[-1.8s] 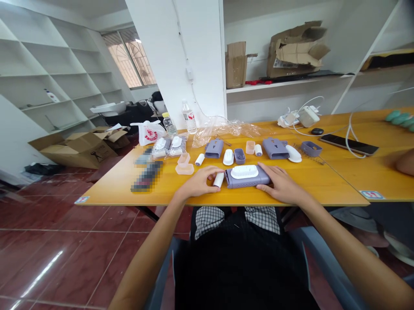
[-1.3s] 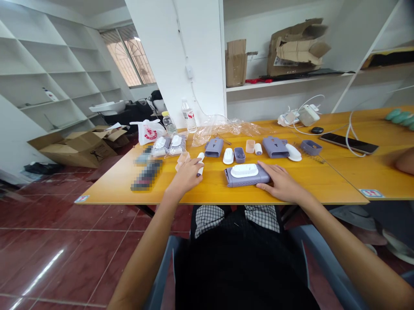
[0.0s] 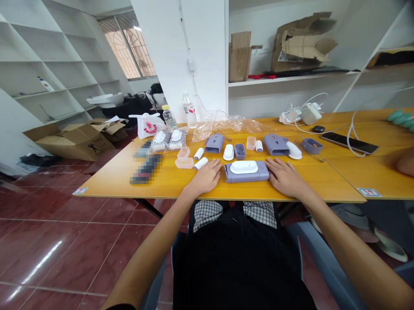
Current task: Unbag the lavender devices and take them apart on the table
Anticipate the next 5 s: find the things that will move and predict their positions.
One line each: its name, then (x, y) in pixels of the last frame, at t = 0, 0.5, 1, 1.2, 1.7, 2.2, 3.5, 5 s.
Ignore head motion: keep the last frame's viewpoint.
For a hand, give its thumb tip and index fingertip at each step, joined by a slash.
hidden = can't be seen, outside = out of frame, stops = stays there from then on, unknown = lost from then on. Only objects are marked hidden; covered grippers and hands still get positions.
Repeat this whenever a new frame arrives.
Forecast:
lavender end cap: (263, 171) (263, 171) (263, 171) (263, 172) (264, 178) (267, 178) (265, 177) (268, 175)
left hand: (218, 173)/(223, 165) (220, 173)/(225, 165) (224, 174)/(226, 163) (225, 175)/(226, 168) (231, 179)/(234, 174) (233, 187)/(232, 181) (232, 188)/(229, 183) (233, 185)/(233, 179)
right hand: (268, 172)/(262, 163) (270, 173)/(262, 162) (269, 174)/(262, 162) (269, 176)/(261, 159) (269, 184)/(257, 163) (272, 183)/(257, 164) (263, 188)/(263, 176) (265, 172)/(265, 162)

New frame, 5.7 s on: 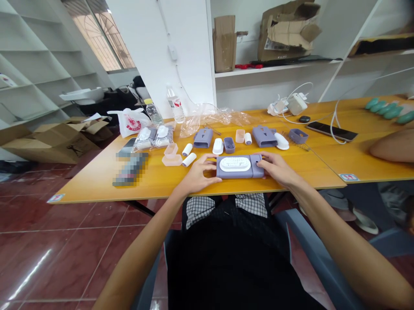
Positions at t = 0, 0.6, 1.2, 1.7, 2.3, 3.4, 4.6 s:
lavender end cap: (257, 166) (267, 162) (267, 158) (258, 155) (253, 157) stops
left hand: (222, 180)/(222, 174) (222, 180)/(213, 166) (221, 178)/(218, 160) (222, 180)/(219, 161) (223, 184)/(221, 163) (223, 182)/(221, 161) (208, 162)/(211, 157)
right hand: (255, 165)/(251, 159) (266, 158)/(261, 151) (261, 163)/(264, 152) (263, 160)/(262, 152) (262, 161)/(264, 165) (302, 147)/(304, 149) (254, 153)/(253, 151)

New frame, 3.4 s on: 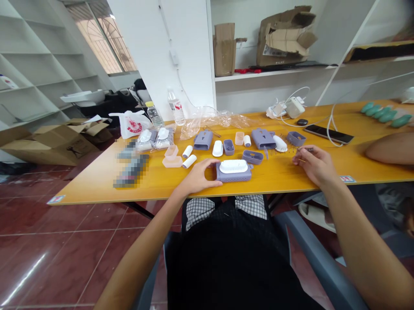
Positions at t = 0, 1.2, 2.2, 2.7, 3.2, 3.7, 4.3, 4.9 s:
left hand: (223, 184)/(221, 163) (208, 164)/(211, 158) (206, 170)/(214, 163) stops
right hand: (300, 149)/(302, 151) (253, 155)/(253, 153) (266, 166)/(263, 156) (266, 166)/(262, 156) (266, 166)/(262, 156) (266, 166)/(262, 156) (266, 166)/(263, 156) (253, 171)/(251, 172)

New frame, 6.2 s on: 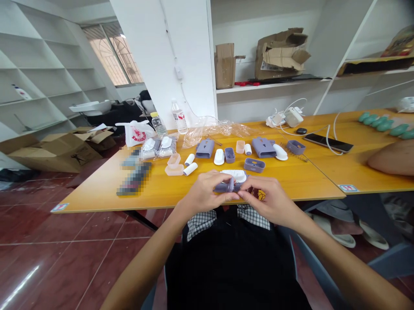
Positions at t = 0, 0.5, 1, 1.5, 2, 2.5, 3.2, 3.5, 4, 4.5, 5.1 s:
lavender end cap: (254, 165) (254, 165) (252, 165) (249, 166) (245, 166) (211, 165) (205, 163) stops
flat lavender insert: (223, 187) (190, 168) (192, 175) stops
left hand: (240, 198)/(236, 184) (201, 172)/(195, 173) (197, 174)/(197, 175) (198, 182)/(202, 182) (212, 182)/(213, 182) (203, 179)/(204, 180) (201, 173)/(200, 173) (214, 181)/(218, 181) (221, 185)/(225, 184) (217, 183)/(218, 172) (216, 184)/(219, 172)
right hand: (238, 192)/(242, 201) (248, 181)/(248, 180) (205, 164)/(209, 163) (217, 156)/(217, 156) (252, 172)/(247, 168) (206, 166)/(213, 164) (248, 158)/(244, 159) (256, 173)/(255, 165) (260, 175)/(254, 167) (256, 172)/(252, 165) (254, 177)/(250, 167)

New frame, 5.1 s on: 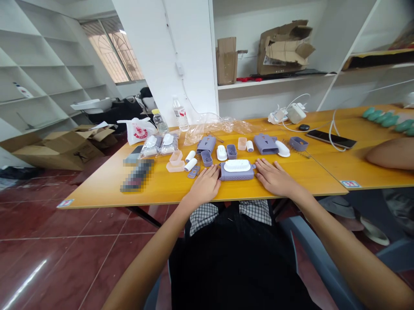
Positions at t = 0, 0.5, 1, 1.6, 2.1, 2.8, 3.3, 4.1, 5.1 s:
lavender device body: (237, 173) (237, 173) (237, 173) (242, 178) (237, 181) (236, 183) (237, 182) (235, 175) (234, 175)
white oval brush: (237, 165) (237, 165) (237, 165) (242, 171) (238, 174) (237, 175) (237, 175) (234, 164) (237, 163)
left hand: (219, 180)/(221, 169) (219, 180)/(222, 169) (220, 181)/(226, 177) (222, 184)/(226, 181) (229, 195)/(228, 169) (228, 189)/(224, 178) (229, 188)/(223, 179) (220, 175)/(221, 164) (213, 164)/(218, 170)
right hand: (256, 173)/(252, 164) (256, 177)/(253, 166) (257, 179)/(253, 161) (248, 182)/(245, 167) (242, 184)/(239, 172) (241, 182)/(238, 171) (241, 183)/(239, 170) (249, 183)/(245, 164) (247, 176)/(245, 176)

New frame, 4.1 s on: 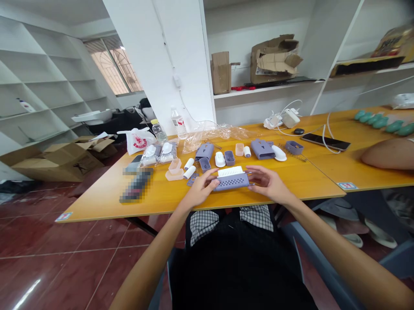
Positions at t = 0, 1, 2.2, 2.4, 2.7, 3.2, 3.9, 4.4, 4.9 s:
lavender device body: (231, 182) (227, 183) (232, 190) (232, 190) (233, 191) (224, 182) (221, 180) stops
white oval brush: (230, 171) (231, 171) (233, 183) (232, 183) (232, 183) (248, 176) (250, 179) (242, 178) (240, 178)
left hand: (219, 181)/(219, 171) (212, 171)/(217, 177) (232, 201)/(225, 181) (232, 201)/(226, 181) (234, 202)/(230, 179) (222, 194)/(216, 173) (221, 191)/(219, 171) (225, 196)/(221, 177) (215, 171)/(212, 170)
right hand: (247, 189)/(243, 169) (245, 182)/(243, 182) (236, 184)/(233, 183) (236, 184)/(235, 187) (239, 183)/(238, 189) (252, 177)/(252, 181) (251, 176)/(252, 179) (246, 191)/(240, 175) (240, 192)/(235, 175)

